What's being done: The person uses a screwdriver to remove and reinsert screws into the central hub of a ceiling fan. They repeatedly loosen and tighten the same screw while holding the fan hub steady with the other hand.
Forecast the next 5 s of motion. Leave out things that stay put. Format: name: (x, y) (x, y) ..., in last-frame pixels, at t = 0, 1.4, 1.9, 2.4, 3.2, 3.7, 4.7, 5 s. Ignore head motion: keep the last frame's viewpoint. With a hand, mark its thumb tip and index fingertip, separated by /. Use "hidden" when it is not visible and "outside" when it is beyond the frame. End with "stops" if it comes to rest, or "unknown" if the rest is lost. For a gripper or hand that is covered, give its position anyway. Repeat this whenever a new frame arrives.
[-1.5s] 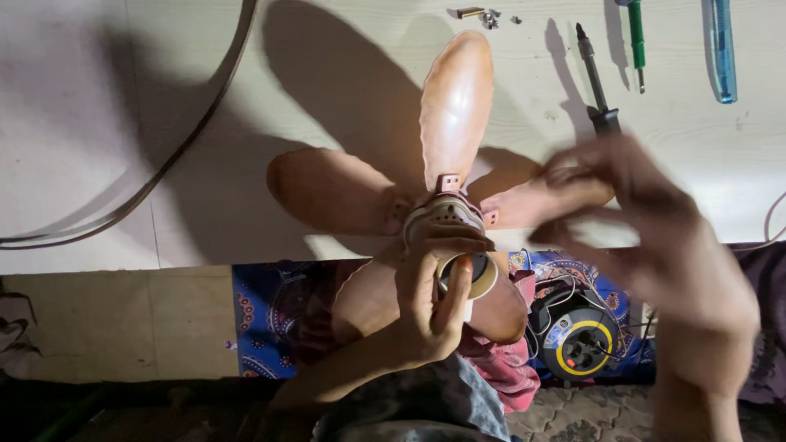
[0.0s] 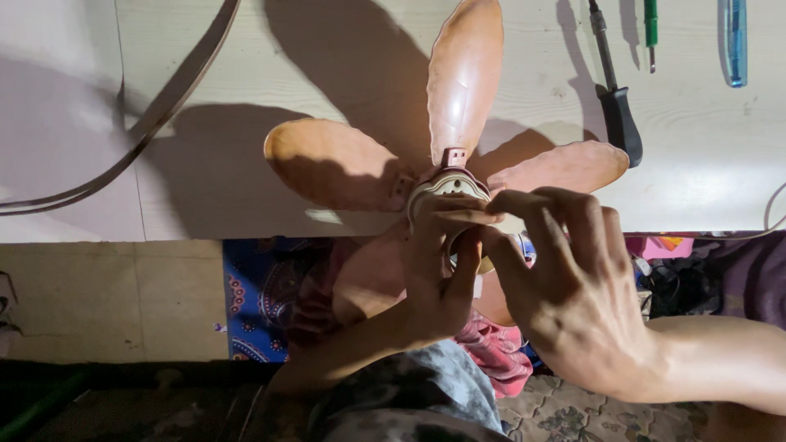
black-handled screwdriver: (613, 91) (613, 91) (613, 91) (613, 91) (741, 40) (620, 267) (636, 243) (632, 242)
left hand: (470, 232)/(486, 215) (473, 220)/(485, 200) (480, 223)/(488, 209) (473, 219)/(481, 206) (476, 209)/(482, 191) (480, 203)/(486, 184) (498, 184)/(503, 169) (498, 183)/(503, 168)
right hand: (519, 259)/(492, 216) (520, 226)/(510, 223) (673, 189)/(692, 151) (626, 164)/(649, 116) (722, 70)/(765, 48) (633, 316)/(628, 245) (617, 270)/(622, 222) (617, 268)/(622, 222)

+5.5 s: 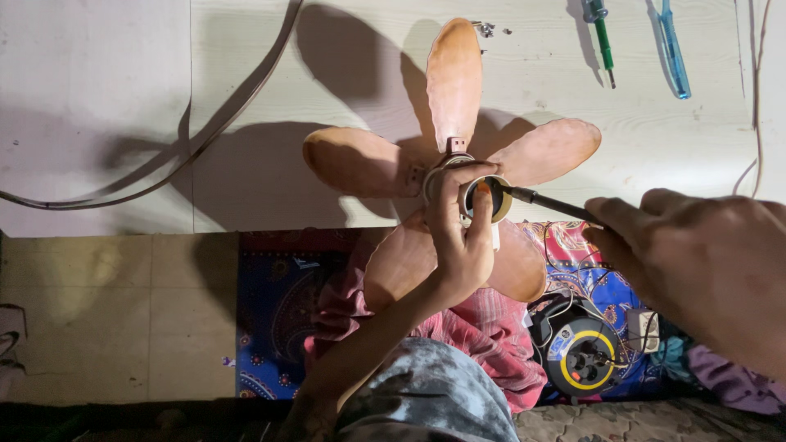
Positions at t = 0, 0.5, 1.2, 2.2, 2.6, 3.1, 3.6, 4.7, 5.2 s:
black-handled screwdriver: (594, 217) (570, 217) (544, 204) (560, 198) (571, 191) (566, 204) (571, 187) (563, 193) (561, 193)
right hand: (591, 243)/(592, 207) (614, 265)/(592, 221) (628, 253)/(563, 185) (570, 221)/(596, 183) (594, 214)/(610, 190) (602, 229)/(607, 187) (608, 196)/(606, 172) (567, 214)/(644, 205) (585, 220)/(638, 200)

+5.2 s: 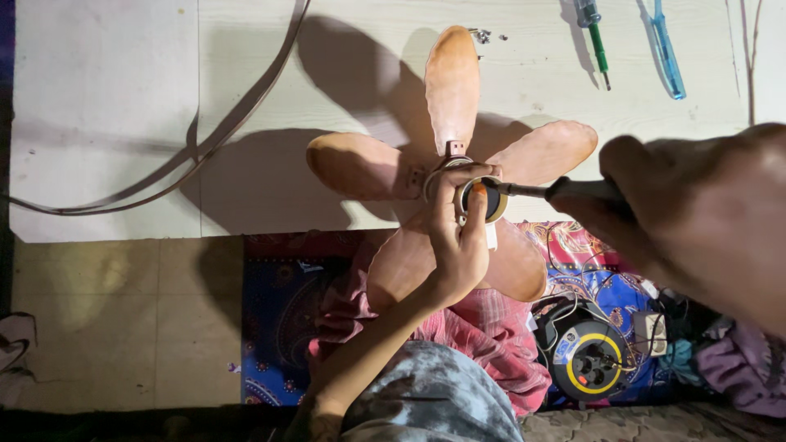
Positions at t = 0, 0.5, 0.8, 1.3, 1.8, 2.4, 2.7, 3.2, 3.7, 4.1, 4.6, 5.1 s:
right hand: (582, 219)/(634, 198) (573, 224)/(620, 193) (592, 217)/(662, 196) (597, 225)/(632, 163) (564, 217)/(576, 167) (582, 228)/(622, 199) (591, 228)/(557, 190) (585, 230)/(607, 186) (571, 219)/(625, 207) (587, 218)/(573, 180) (578, 232)/(597, 176) (570, 222)/(620, 197)

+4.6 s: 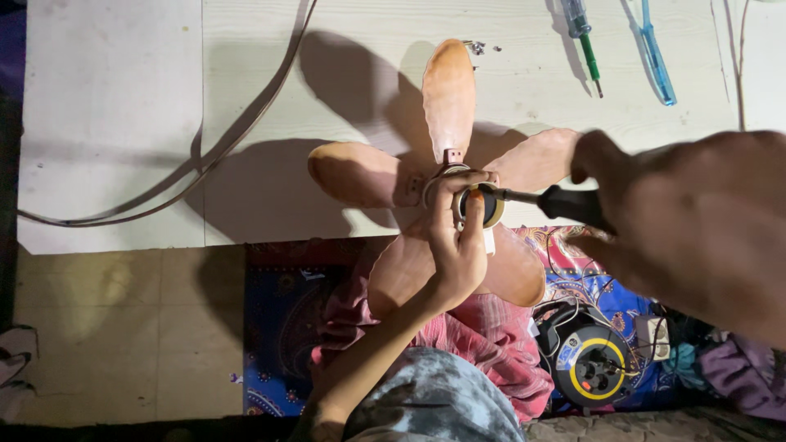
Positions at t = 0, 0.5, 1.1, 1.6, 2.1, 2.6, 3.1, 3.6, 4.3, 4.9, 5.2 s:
black-handled screwdriver: (549, 201) (552, 202) (554, 209) (551, 204) (557, 215) (559, 221) (544, 213) (545, 212) (557, 202) (559, 207) (560, 213)
right hand: (572, 232)/(589, 178) (563, 223)/(611, 198) (596, 232)/(582, 187) (599, 224)/(549, 176) (638, 239)/(646, 228) (604, 255)/(621, 253) (600, 234)/(618, 227) (594, 263)/(570, 232) (593, 230)/(597, 207) (637, 199)/(656, 213) (629, 232)/(618, 205)

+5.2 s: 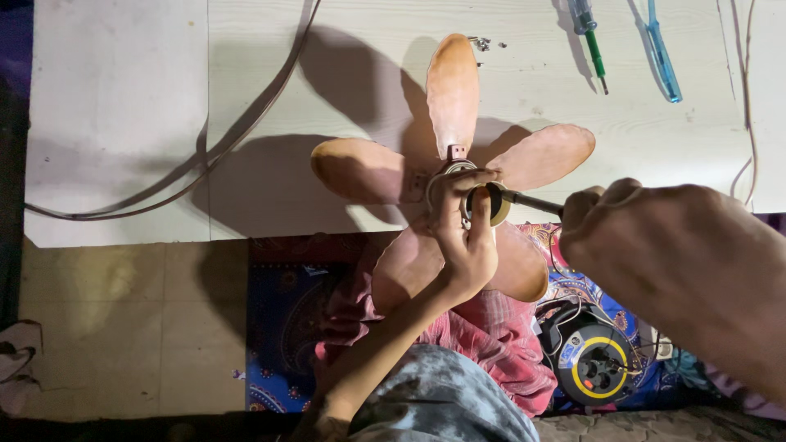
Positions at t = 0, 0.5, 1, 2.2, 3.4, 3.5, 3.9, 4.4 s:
black-handled screwdriver: (565, 212) (566, 209) (562, 208) (636, 202) (554, 28) (552, 36) (554, 47) (555, 53)
left hand: (485, 188)/(488, 177) (484, 189)/(489, 177) (482, 191)/(486, 181) (481, 197)/(486, 184) (443, 216)/(421, 183) (436, 210)/(413, 170) (449, 90)/(450, 85) (449, 99)/(463, 94)
right hand: (634, 232)/(624, 204) (592, 235)/(609, 226) (630, 209)/(651, 205) (625, 223)/(669, 220) (525, 56)/(545, 51) (517, 63)/(543, 59) (517, 70)/(540, 69) (519, 72)/(539, 79)

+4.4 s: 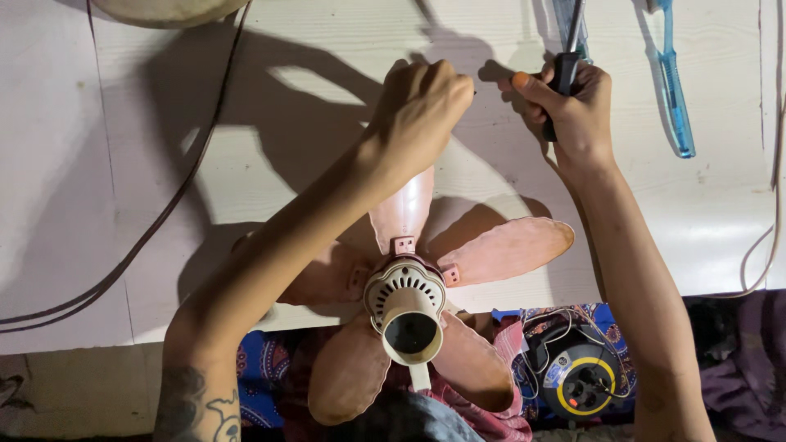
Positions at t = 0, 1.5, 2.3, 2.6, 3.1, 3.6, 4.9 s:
black-handled screwdriver: (567, 59) (574, 85) (568, 109) (569, 84) (513, 93) (522, 88) (529, 72)
left hand: (431, 106)/(449, 97) (506, 140)/(518, 122) (521, 158)/(541, 127) (455, 116)/(464, 93) (438, 139)/(450, 127) (464, 118)/(475, 93) (483, 359)/(477, 322)
right hand: (518, 82)/(542, 94) (525, 134)/(563, 117) (551, 146)/(572, 142) (508, 121)/(549, 119) (465, 128)/(505, 126) (474, 119)/(511, 126) (482, 101)/(517, 100)

